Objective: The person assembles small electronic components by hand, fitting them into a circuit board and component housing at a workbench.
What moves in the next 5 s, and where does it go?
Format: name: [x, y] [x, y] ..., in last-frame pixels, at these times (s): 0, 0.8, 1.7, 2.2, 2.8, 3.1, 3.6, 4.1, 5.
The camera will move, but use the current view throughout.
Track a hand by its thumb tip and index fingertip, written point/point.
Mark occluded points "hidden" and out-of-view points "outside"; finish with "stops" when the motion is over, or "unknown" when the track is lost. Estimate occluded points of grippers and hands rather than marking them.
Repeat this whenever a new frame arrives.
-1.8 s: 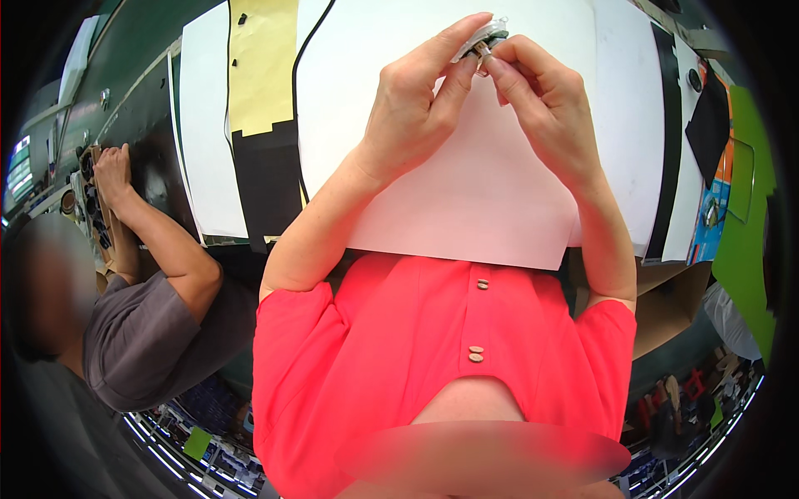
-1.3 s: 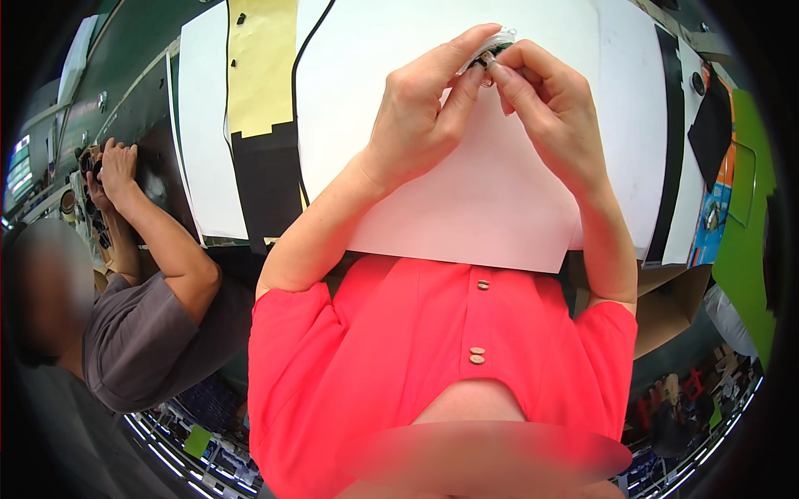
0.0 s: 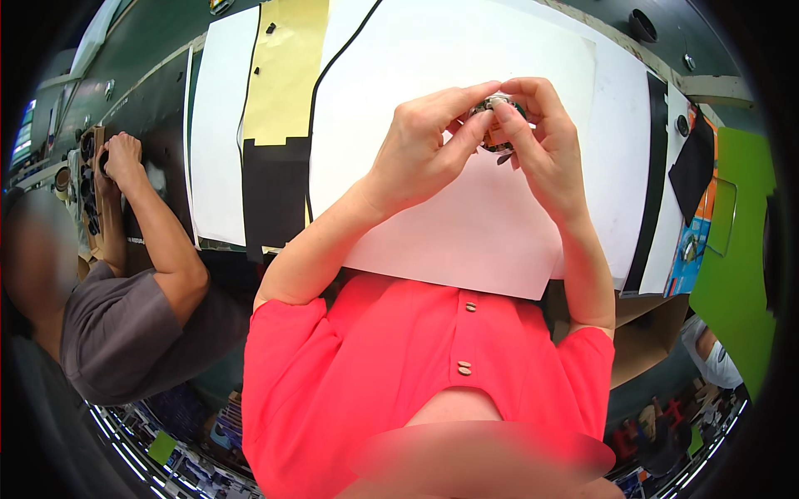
round circuit board module with yellow battery in clear housing: [498, 124] [482, 135] outside outside outside stops
round circuit board module with yellow battery in clear housing: hidden hidden outside outside outside outside [470, 37] [466, 65] [490, 82]
left hand: [485, 121]/[504, 88] [481, 125]/[494, 103] [261, 119]/[262, 106] [250, 142]/[247, 143] [245, 145]/[244, 143] [222, 120]/[225, 116] outside outside [487, 89]/[494, 65]
right hand: [498, 106]/[504, 92] [509, 118]/[501, 99] outside outside outside outside [471, 62]/[475, 3] [470, 97]/[479, 22] [514, 97]/[516, 94]

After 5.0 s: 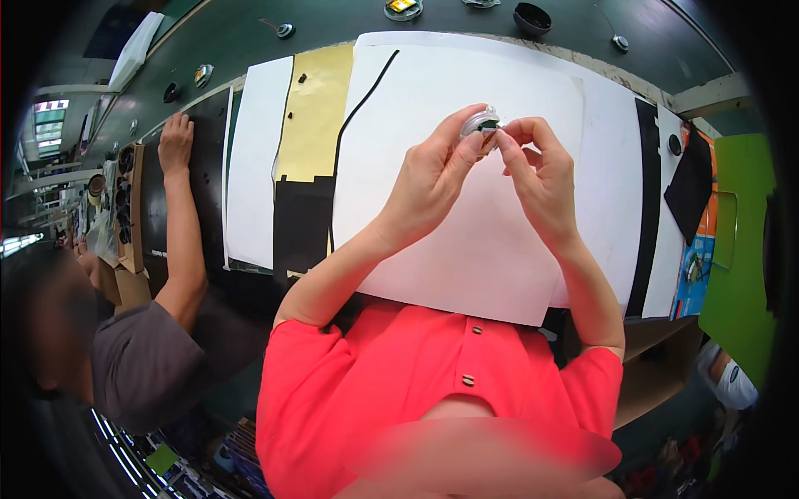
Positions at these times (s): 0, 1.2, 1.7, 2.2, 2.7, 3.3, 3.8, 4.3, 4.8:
round circuit board module with yellow battery in clear housing: [481, 128] [481, 126] [480, 125] [474, 131] [479, 138] [484, 146] [487, 147] [484, 149] [477, 159]
left hand: [476, 135]/[485, 113] [469, 132]/[486, 106] [471, 134]/[489, 112] [459, 130]/[482, 119] [466, 135]/[489, 127] [470, 140]/[493, 134] [475, 146]/[495, 138] [473, 148]/[492, 140] [466, 137]/[486, 136]
right hand: [503, 140]/[506, 137] [498, 141]/[492, 134] [489, 140]/[485, 138] [480, 153]/[480, 158] [484, 156]/[480, 162] [489, 163]/[491, 169] [489, 166]/[491, 173] [485, 163]/[484, 173] [497, 144]/[502, 132]

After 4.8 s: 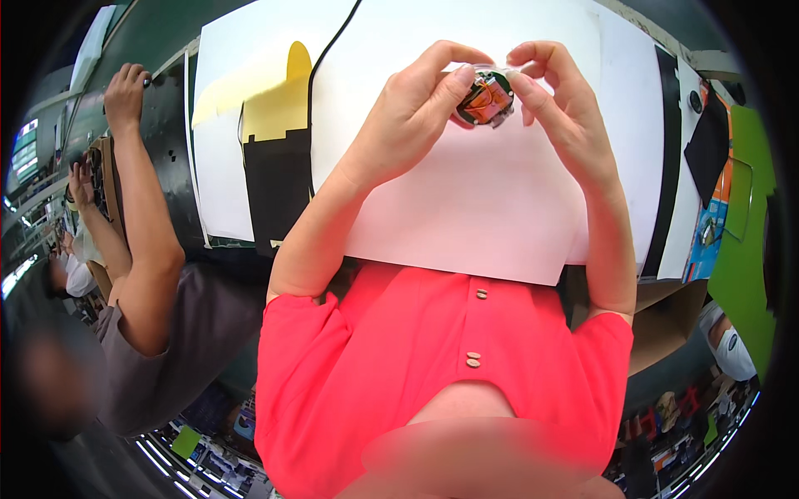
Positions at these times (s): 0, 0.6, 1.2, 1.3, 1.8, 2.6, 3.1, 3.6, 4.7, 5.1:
round circuit board module with yellow battery in clear housing: [484, 96] [498, 94] [494, 106] [495, 107] [499, 117] [491, 122] [486, 121] outside outside outside
round circuit board module with yellow battery in clear housing: hidden hidden hidden hidden hidden hidden hidden outside [492, 101] [514, 106]
left hand: [470, 69]/[492, 69] [485, 98]/[495, 58] [473, 93]/[492, 71] [474, 93]/[492, 73] [478, 105]/[495, 84] [478, 107]/[493, 91] [476, 104]/[488, 82] outside [310, 111]/[304, 92] [256, 138]/[252, 134]
right hand: [509, 79]/[513, 64] [498, 86]/[507, 67] [501, 89]/[502, 72] [502, 90]/[501, 70] [504, 94]/[502, 79] [504, 101]/[491, 84] [496, 95]/[485, 75] outside [498, 98]/[492, 71] [519, 107]/[511, 74]

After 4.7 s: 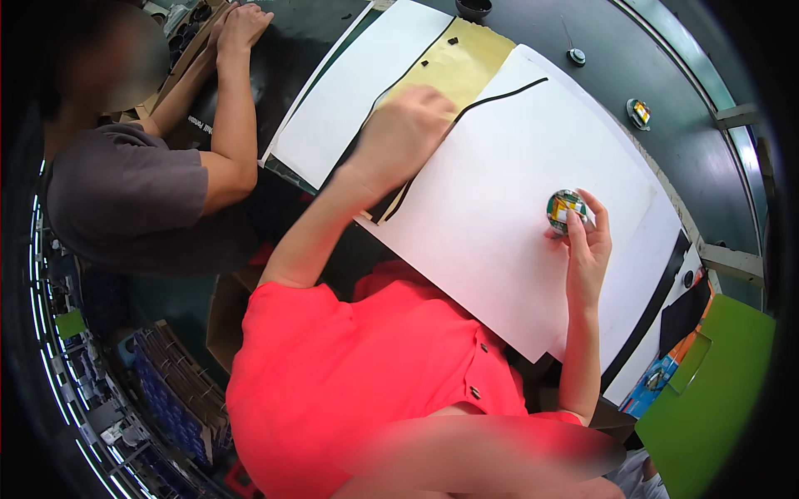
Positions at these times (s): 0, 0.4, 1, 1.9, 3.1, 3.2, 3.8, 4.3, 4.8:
round circuit board module with yellow battery in clear housing: [566, 211] [575, 222] [573, 222] [571, 222] [586, 219] [586, 212] stops
left hand: [450, 131]/[457, 115] [383, 114]/[382, 109] [406, 71]/[402, 70] [529, 25]/[526, 28] [593, 207]/[593, 213] [591, 208]/[593, 212] [581, 220]/[591, 205] [575, 201]/[591, 194] [575, 203]/[588, 198]
right hand: [573, 211]/[576, 192] [579, 224]/[584, 201] [577, 224]/[582, 199] [574, 227]/[583, 205] [587, 226]/[602, 211] [591, 225]/[606, 214] [591, 223]/[594, 216] [584, 223]/[576, 222] [581, 224]/[580, 223]

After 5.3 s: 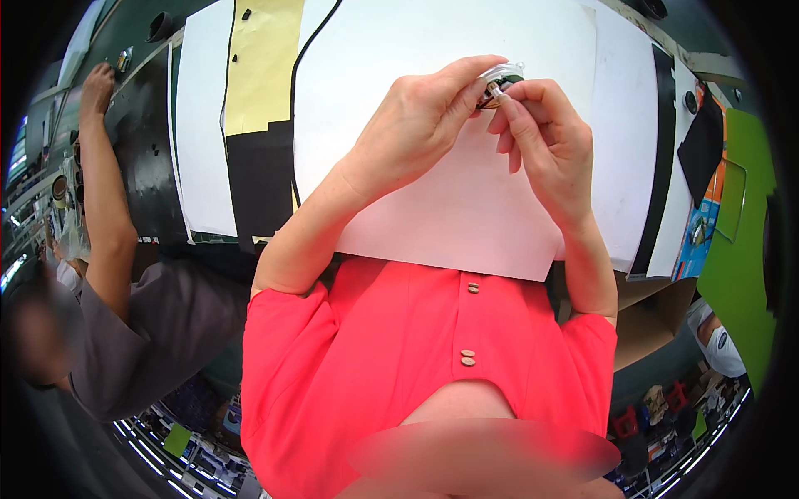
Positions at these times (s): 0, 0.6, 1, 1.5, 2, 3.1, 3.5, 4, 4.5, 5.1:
round circuit board module with yellow battery in clear housing: [501, 85] [502, 86] [501, 86] [493, 103] [499, 104] [491, 121] [496, 121] [494, 115] [489, 129] outside
left hand: [481, 88]/[501, 66] [483, 94]/[498, 71] [487, 98]/[500, 73] [476, 78]/[499, 68] [489, 109]/[506, 68] [481, 108]/[506, 87] [481, 112]/[510, 91] [476, 109]/[508, 82] [483, 114]/[510, 86] outside
right hand: [507, 103]/[505, 103] [507, 106]/[505, 106] [507, 104]/[505, 110] [523, 91]/[526, 70] [508, 97]/[517, 77] [513, 106]/[516, 92] [510, 114]/[512, 94] [505, 111]/[510, 89] [509, 108]/[517, 90] [517, 58]/[514, 38]

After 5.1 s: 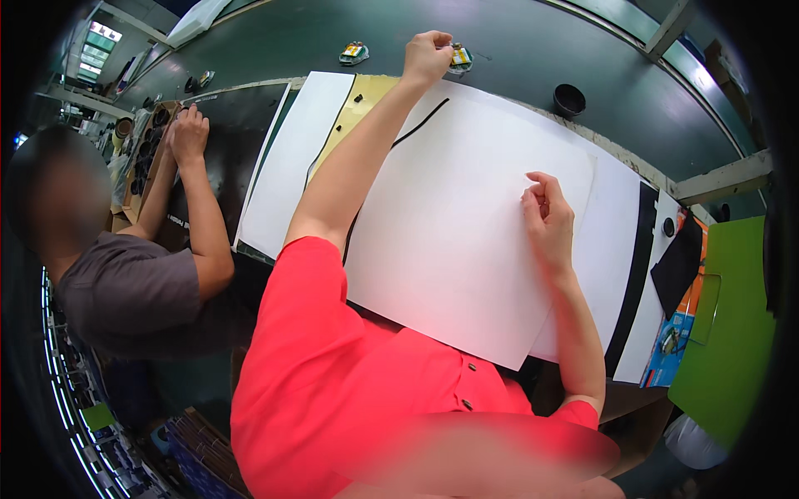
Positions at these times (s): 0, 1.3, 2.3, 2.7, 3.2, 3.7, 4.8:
round circuit board module with yellow battery in clear housing: [355, 54] [335, 53] [327, 56] [302, 59] stops
round circuit board module with yellow battery in clear housing: [458, 59] [406, 53] stops
black round cup-shaped housing: [569, 100] [569, 100] [569, 100] [569, 100] [503, 81] [492, 77] [475, 71]
left hand: [450, 49]/[450, 41] [329, 61]/[334, 45] [326, 63]/[324, 47] [352, 44]/[348, 28] [515, 102]/[497, 68] [496, 92]/[485, 67] [528, 140]/[527, 148]
right hand: [531, 194]/[532, 178] [530, 196]/[525, 190] [531, 196]/[526, 191] [528, 195]/[525, 190] [531, 194]/[526, 187] [531, 195]/[527, 189] [601, 151]/[601, 148]

